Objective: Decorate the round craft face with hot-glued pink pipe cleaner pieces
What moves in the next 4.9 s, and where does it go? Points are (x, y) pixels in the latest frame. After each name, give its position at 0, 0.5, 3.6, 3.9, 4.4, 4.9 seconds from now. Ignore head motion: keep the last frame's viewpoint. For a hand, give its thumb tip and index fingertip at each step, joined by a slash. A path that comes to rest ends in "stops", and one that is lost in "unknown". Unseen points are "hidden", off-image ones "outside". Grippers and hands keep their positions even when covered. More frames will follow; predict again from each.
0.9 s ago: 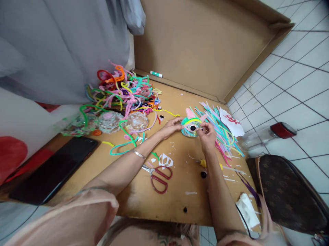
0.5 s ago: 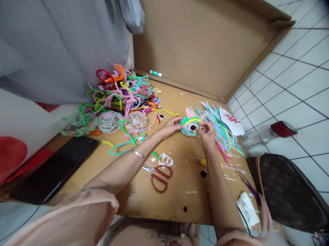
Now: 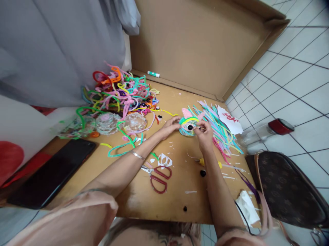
small black and white craft eye: (198, 127) (198, 129) (190, 126) stops
right hand: (195, 128)/(197, 125) (193, 128)/(194, 126) (195, 132)/(190, 124) (194, 132)/(188, 125) (194, 132)/(189, 125) (195, 131)/(192, 124)

